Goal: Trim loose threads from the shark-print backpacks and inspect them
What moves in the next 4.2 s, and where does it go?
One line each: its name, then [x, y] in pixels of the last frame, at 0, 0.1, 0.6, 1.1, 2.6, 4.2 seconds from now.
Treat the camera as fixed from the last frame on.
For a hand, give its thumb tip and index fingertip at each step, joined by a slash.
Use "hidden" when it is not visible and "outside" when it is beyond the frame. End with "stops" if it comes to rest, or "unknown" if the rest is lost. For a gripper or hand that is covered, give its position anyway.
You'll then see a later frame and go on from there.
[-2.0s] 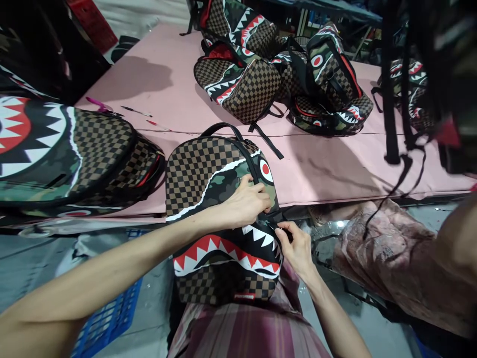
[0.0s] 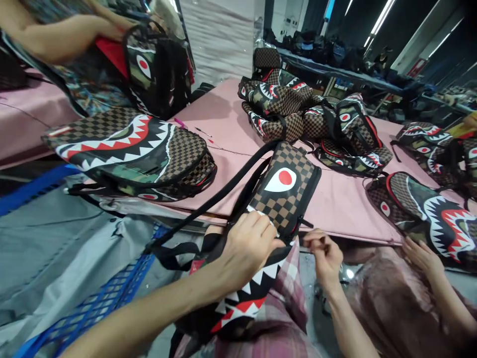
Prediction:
shark-print checkered backpack: [257, 234] [261, 239] [254, 253] [236, 248] [230, 239] [224, 242]
small black thread snips: [315, 242] hidden hidden hidden hidden [243, 273]
left hand: [283, 237]/[271, 242] [285, 235]/[276, 239] [254, 255]/[254, 266] [249, 248]/[243, 247] [225, 246]/[227, 252] [224, 242]/[229, 242]
right hand: [313, 242]/[304, 243] [304, 258]/[291, 255] [254, 298]/[244, 298] [242, 273]/[242, 271] [245, 274]/[238, 273] [250, 264]/[236, 255]

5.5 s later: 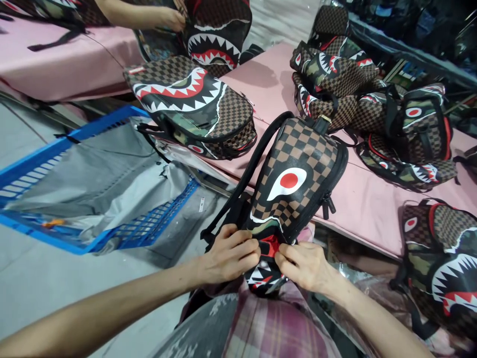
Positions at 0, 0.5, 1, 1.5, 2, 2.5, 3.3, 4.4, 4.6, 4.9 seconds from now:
shark-print checkered backpack: [279, 204] [282, 202] [281, 203] [296, 210] [289, 203] [289, 197] [281, 195] [286, 205] [242, 192] [259, 195]
small black thread snips: hidden [355, 252] [300, 249] [335, 244] [323, 220] [317, 209] hidden hidden hidden [321, 224]
left hand: [253, 249]/[259, 255] [256, 256]/[269, 256] [266, 272]/[277, 270] [284, 221]/[289, 221] [282, 214]/[286, 220] [290, 210]/[296, 216] [287, 211]/[290, 219] [272, 226]/[272, 193] unknown
right hand: [282, 260]/[280, 264] [327, 247]/[324, 250] [302, 245]/[289, 237] [326, 238]/[321, 232] [319, 222]/[321, 213] [314, 211]/[318, 206] [296, 207]/[293, 214] [374, 197]/[363, 200] [303, 207]/[293, 211] [317, 220]/[298, 214]

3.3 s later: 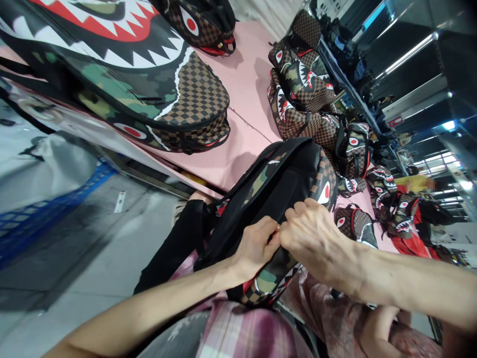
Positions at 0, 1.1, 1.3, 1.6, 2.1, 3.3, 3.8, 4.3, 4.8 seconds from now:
shark-print checkered backpack: [274, 219] [274, 226] [215, 205] [240, 211] [282, 233] [295, 246] [310, 236] [308, 234] [308, 242]
small black thread snips: hidden hidden hidden [295, 235] hidden [310, 258] [312, 260] [313, 262] [315, 264]
left hand: [277, 234]/[279, 242] [258, 248]/[262, 214] unknown
right hand: [296, 236]/[292, 243] [337, 214]/[326, 213] [279, 219]/[268, 221] [293, 233]/[274, 226] [297, 295]/[276, 281] [305, 261]/[302, 266] [313, 292]/[305, 296] [315, 294]/[304, 295] [316, 258]/[317, 249]

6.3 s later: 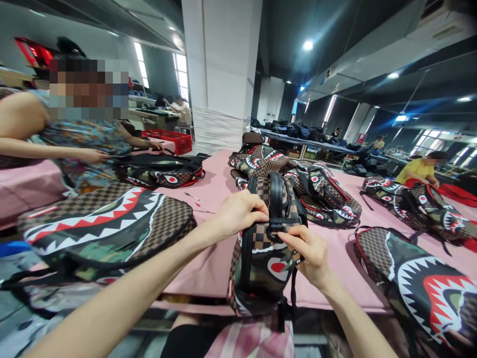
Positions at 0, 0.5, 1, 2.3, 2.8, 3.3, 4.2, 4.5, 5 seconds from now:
shark-print checkered backpack: [267, 244] [267, 245] [267, 250] [262, 266] [239, 283] [244, 274] [253, 276] [252, 277] [247, 292]
small black thread snips: [297, 256] [302, 261] [291, 266] [340, 211] [328, 214] [314, 218] [301, 191] hidden hidden
left hand: [266, 216]/[266, 219] [269, 218]/[268, 221] [283, 174]/[281, 188] [263, 182]/[252, 198] [256, 189]/[238, 205] [250, 193]/[244, 200] [279, 301]/[268, 233] [281, 310]/[265, 246] outside/[247, 306]
right hand: [294, 243]/[279, 236] [294, 249]/[279, 241] [290, 254]/[276, 249] [322, 207]/[315, 204] [234, 244]/[234, 243] [308, 221]/[307, 214] [279, 199]/[277, 211] [264, 214]/[259, 210] [243, 206]/[258, 217]

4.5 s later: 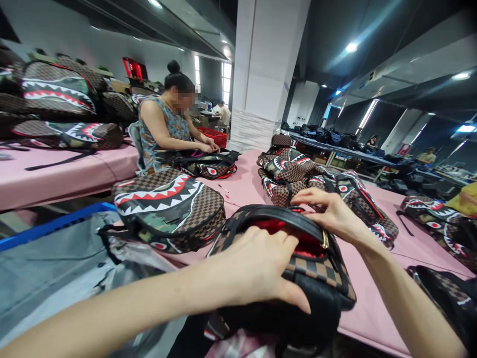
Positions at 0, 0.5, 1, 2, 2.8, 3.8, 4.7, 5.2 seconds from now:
shark-print checkered backpack: [282, 273] [275, 287] [272, 292] [272, 263] [290, 278] [258, 285] stops
small black thread snips: hidden hidden hidden [328, 240] hidden [289, 288] [285, 315] [282, 334]
left hand: [308, 314]/[294, 247] outside/[273, 300] [296, 347]/[280, 325] [297, 192]/[296, 194] [293, 188]/[306, 195] [245, 271]/[253, 281] [271, 329]/[270, 334] [269, 327]/[269, 333]
right hand: [298, 216]/[292, 211] [276, 205]/[288, 218] [279, 207]/[289, 217] [308, 239]/[319, 252] [342, 209]/[342, 215] [282, 286]/[287, 296] unknown

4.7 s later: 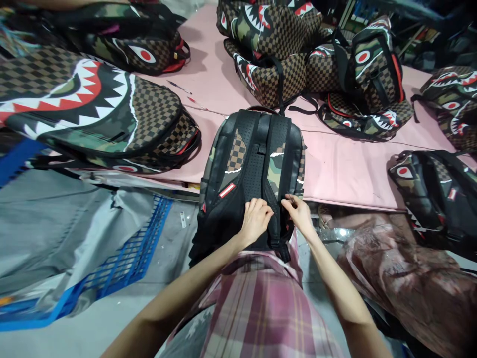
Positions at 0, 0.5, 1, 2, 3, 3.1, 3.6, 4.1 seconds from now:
small black thread snips: [284, 202] [282, 213] [290, 205] [285, 211] [305, 206] [301, 204] [286, 211] [285, 211]
left hand: [272, 212]/[272, 214] [270, 211]/[270, 214] [276, 215]/[276, 214] [276, 202]/[276, 208] [254, 228]/[254, 228] [232, 206]/[231, 198] [218, 237]/[227, 210] [213, 238]/[228, 210]

